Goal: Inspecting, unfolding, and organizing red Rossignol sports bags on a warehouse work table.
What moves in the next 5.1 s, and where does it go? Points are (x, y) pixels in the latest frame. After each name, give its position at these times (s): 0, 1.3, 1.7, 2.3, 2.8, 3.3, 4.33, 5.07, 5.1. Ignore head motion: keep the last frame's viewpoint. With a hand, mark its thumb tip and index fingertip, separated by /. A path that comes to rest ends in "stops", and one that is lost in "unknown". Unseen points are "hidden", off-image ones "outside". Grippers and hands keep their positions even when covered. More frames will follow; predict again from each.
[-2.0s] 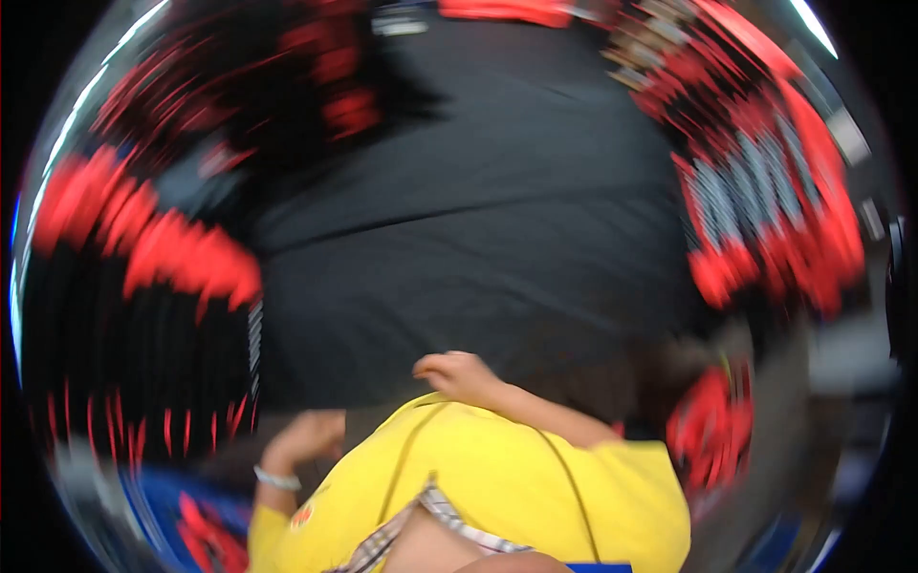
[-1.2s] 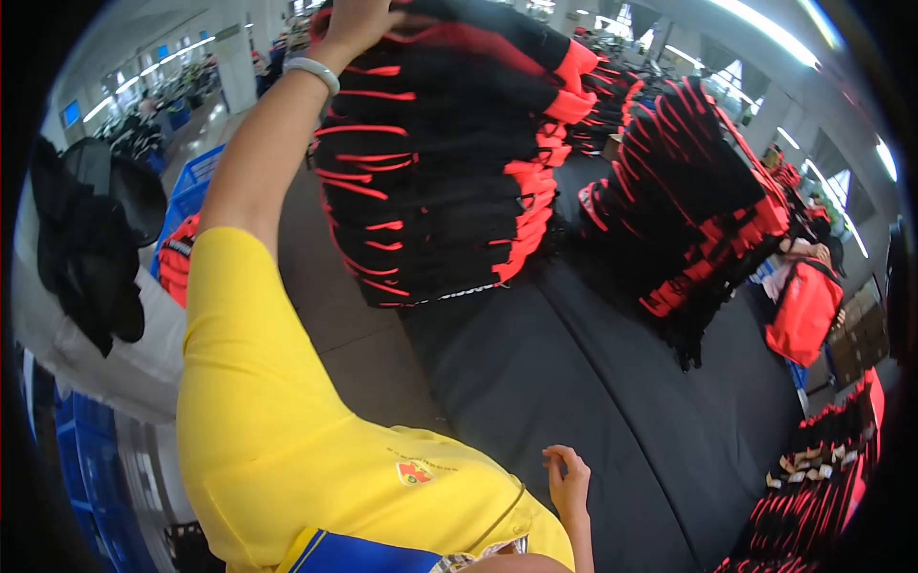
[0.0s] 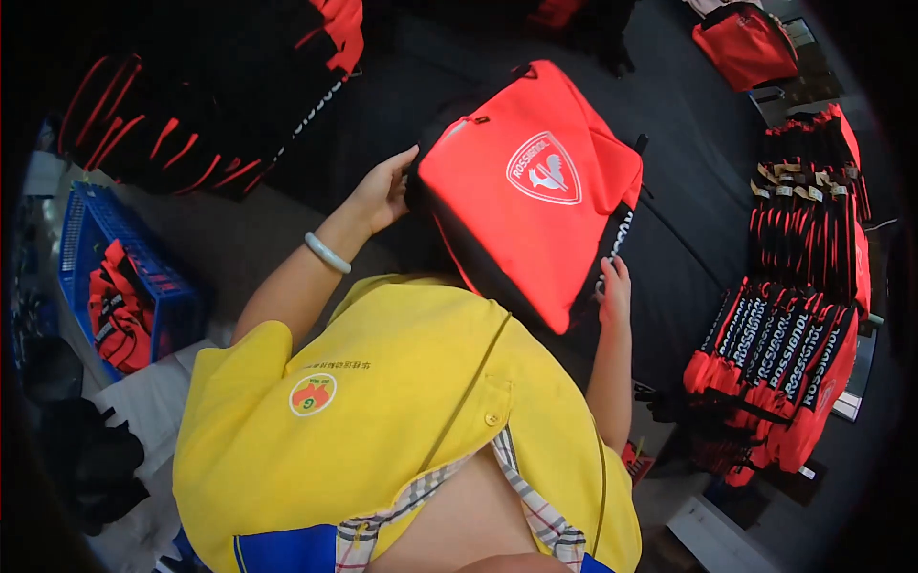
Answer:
red and black Rossignol bag: (528, 193) (598, 221) (674, 140) (553, 195) (564, 206) (567, 205) (556, 182) (547, 192) (544, 190)
left hand: (414, 147)/(434, 158) (500, 224)/(517, 167) (477, 216)/(494, 153) (501, 148)/(504, 169) (499, 205)/(518, 195) (506, 292)/(516, 192) (503, 216)/(479, 158) (473, 177)/(497, 180) (462, 158)/(493, 172)
right hand: (603, 260)/(609, 259) (660, 259)/(661, 244) (877, 210)/(869, 191) (588, 241)/(590, 218) (533, 276)/(584, 251) (527, 275)/(536, 264) (530, 206)/(554, 216) (492, 239)/(510, 225) (490, 265)/(506, 248)

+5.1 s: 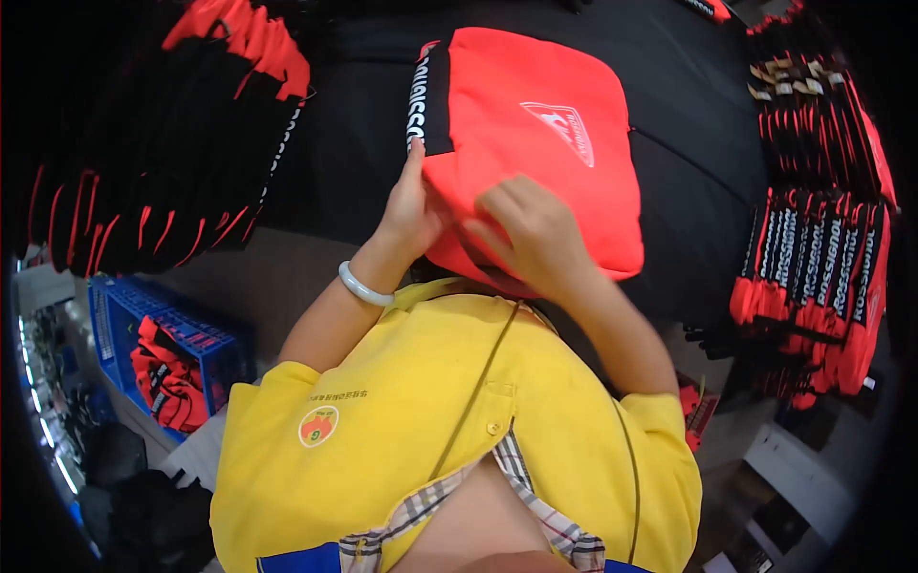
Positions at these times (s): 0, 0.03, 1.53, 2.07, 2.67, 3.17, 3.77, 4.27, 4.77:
red and black Rossignol bag: (528, 155) (525, 154) (494, 189) (539, 172) (551, 74) (535, 31) (492, 46) (491, 36) (478, 26)
left hand: (448, 160)/(477, 156) (432, 144)/(472, 149) (346, 179)/(377, 178) (390, 205)/(419, 159) (473, 91)/(463, 88) (447, 10)/(445, 24) (319, 19)/(333, 21) (318, 48)/(316, 5) outside/(340, 3)
right hand: (480, 219)/(494, 200) (484, 246)/(497, 225) (614, 257)/(572, 238) (686, 220)/(674, 187) (644, 105)/(645, 98) (659, 35)/(674, 61) (653, 60)/(633, 64) (651, 40)/(627, 40) (666, 34)/(648, 35)

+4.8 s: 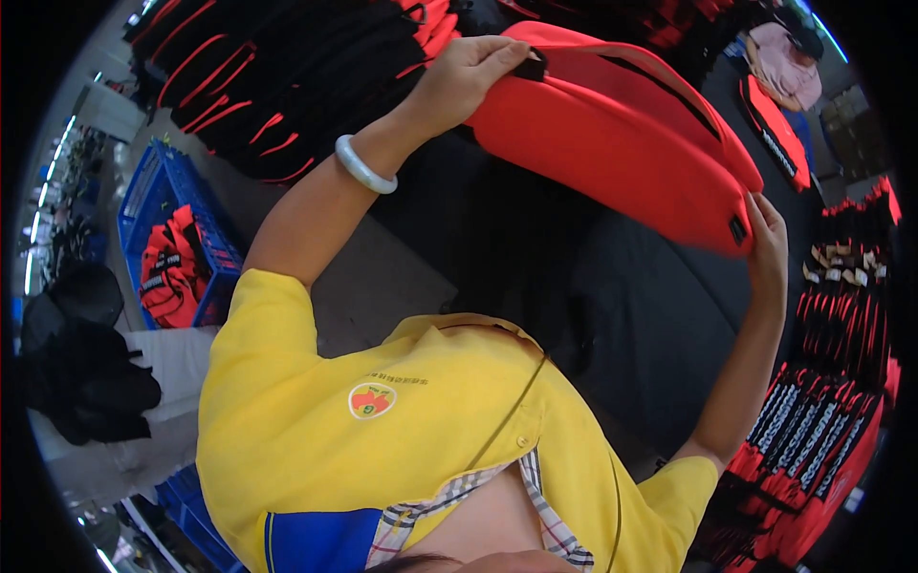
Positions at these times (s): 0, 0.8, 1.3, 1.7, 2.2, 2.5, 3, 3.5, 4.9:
red and black Rossignol bag: (620, 136) (616, 150) (561, 234) (520, 247) (511, 254) (509, 256) (508, 259) (508, 260) (482, 244)
left hand: (520, 48)/(534, 63) (507, 45)/(521, 60) (455, 184)/(484, 202) (404, 218)/(417, 230) (395, 229)/(395, 248) (397, 235)/(394, 254) (396, 234)/(393, 250) (393, 232)/(392, 246) (383, 241)/(385, 263)
right hand: (748, 196)/(735, 192) (744, 239)/(753, 229) (634, 315)/(630, 316) (576, 338)/(553, 340) (562, 335)/(586, 327) (568, 331)/(576, 328) (590, 336)/(572, 337) (583, 332)/(567, 337) (593, 346)/(583, 342)

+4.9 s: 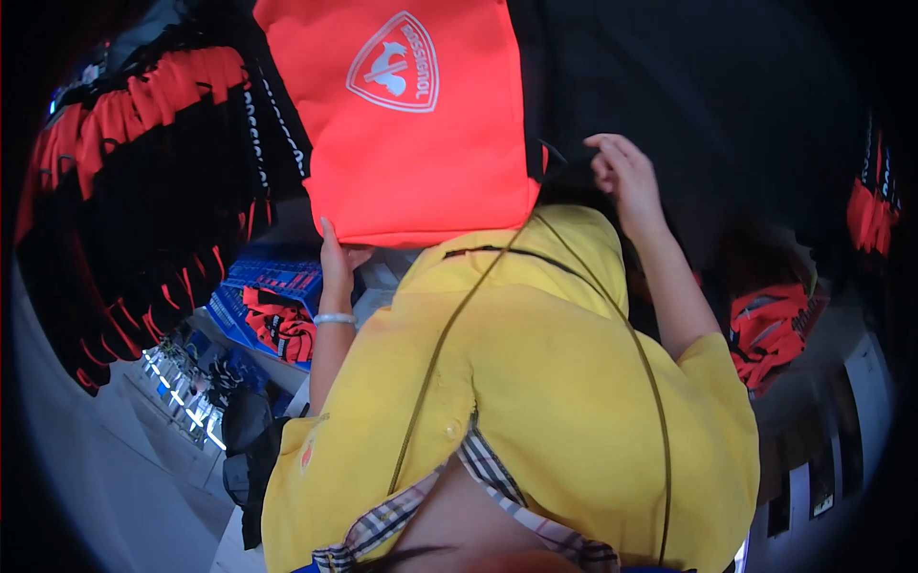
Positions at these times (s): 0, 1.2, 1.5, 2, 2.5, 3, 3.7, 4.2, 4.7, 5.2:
red and black Rossignol bag: (409, 112) (399, 82) (315, 79) (155, 238) (130, 357) (207, 358) (344, 248) (363, 189) (324, 194) (331, 186)
left hand: (320, 219)/(349, 219) outside (229, 21)/(207, 58) (135, 365)/(128, 388) (113, 341)/(57, 379) (79, 350)/(56, 315) (273, 314)/(293, 297) (261, 293)/(256, 273) (369, 288)/(366, 248) (360, 268)/(353, 242)
right hand: (601, 140)/(585, 142) (505, 84)/(506, 80) (414, 147)/(379, 106) (329, 286)/(336, 272) (237, 281)/(132, 320) (262, 270)/(269, 307) (551, 248)/(542, 236) (644, 124)/(646, 83) (354, 228)/(359, 211) (352, 188)/(351, 183)

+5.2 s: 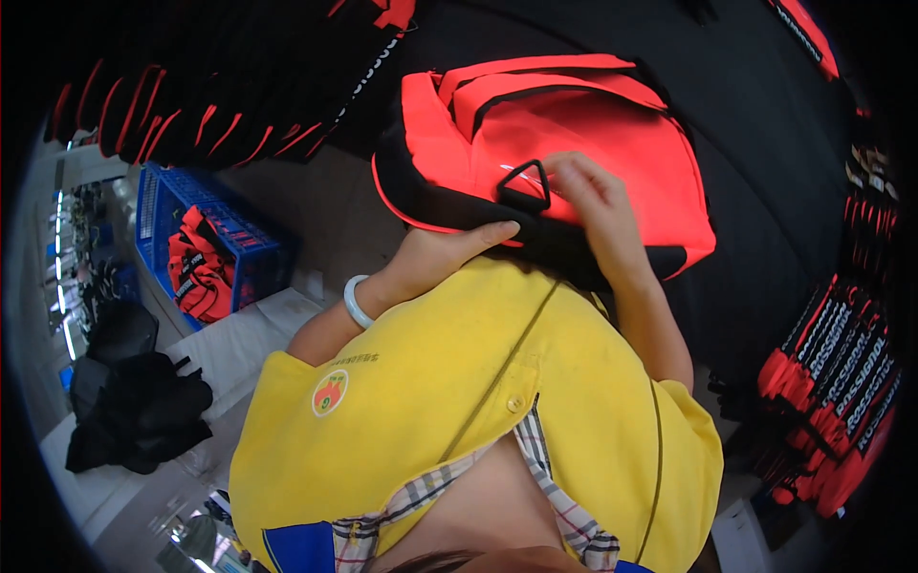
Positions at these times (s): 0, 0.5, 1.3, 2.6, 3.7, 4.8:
red and black Rossignol bag: (542, 165) (564, 30) (554, 140) (617, 104) (604, 139) (608, 169)
left hand: (517, 229)/(517, 209) (314, 7)/(324, 28) outside outside (501, 42)/(518, 17) (515, 156)/(536, 116)

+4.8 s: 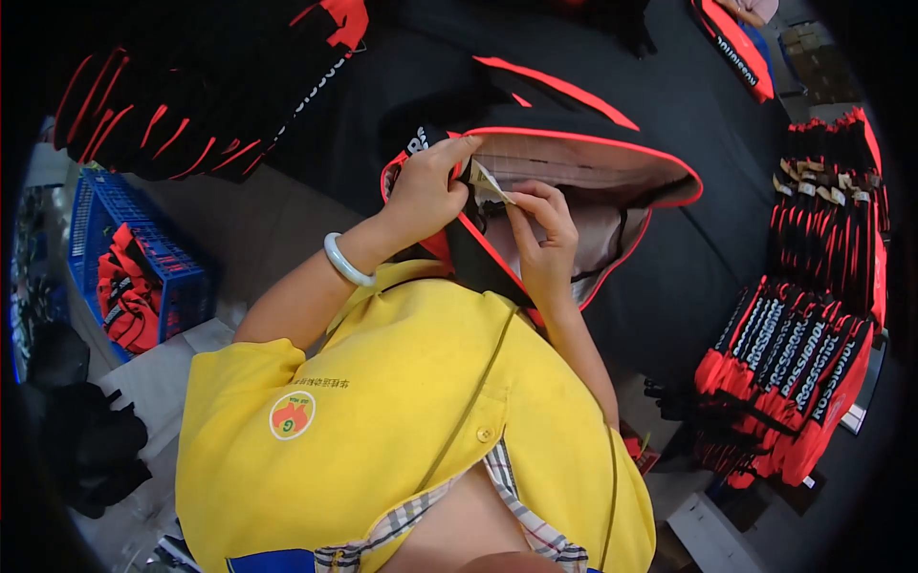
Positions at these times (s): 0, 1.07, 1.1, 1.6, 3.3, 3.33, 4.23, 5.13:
red and black Rossignol bag: (545, 193) (533, 206) (533, 208) (531, 211) (531, 214) (531, 214) (524, 210) (527, 191)
left hand: (456, 182)/(478, 144) (455, 204)/(491, 163) (455, 204)/(491, 163) (453, 204)/(491, 164) (454, 210)/(498, 175) (454, 210)/(497, 176) (482, 188)/(494, 158) (478, 82)/(515, 57)
right hand: (513, 207)/(517, 198) (484, 228)/(495, 219) (485, 227)/(497, 222) (484, 232)/(497, 229) (485, 236)/(496, 230) (485, 237)/(496, 231) (567, 201)/(566, 199) (476, 302)/(479, 270)

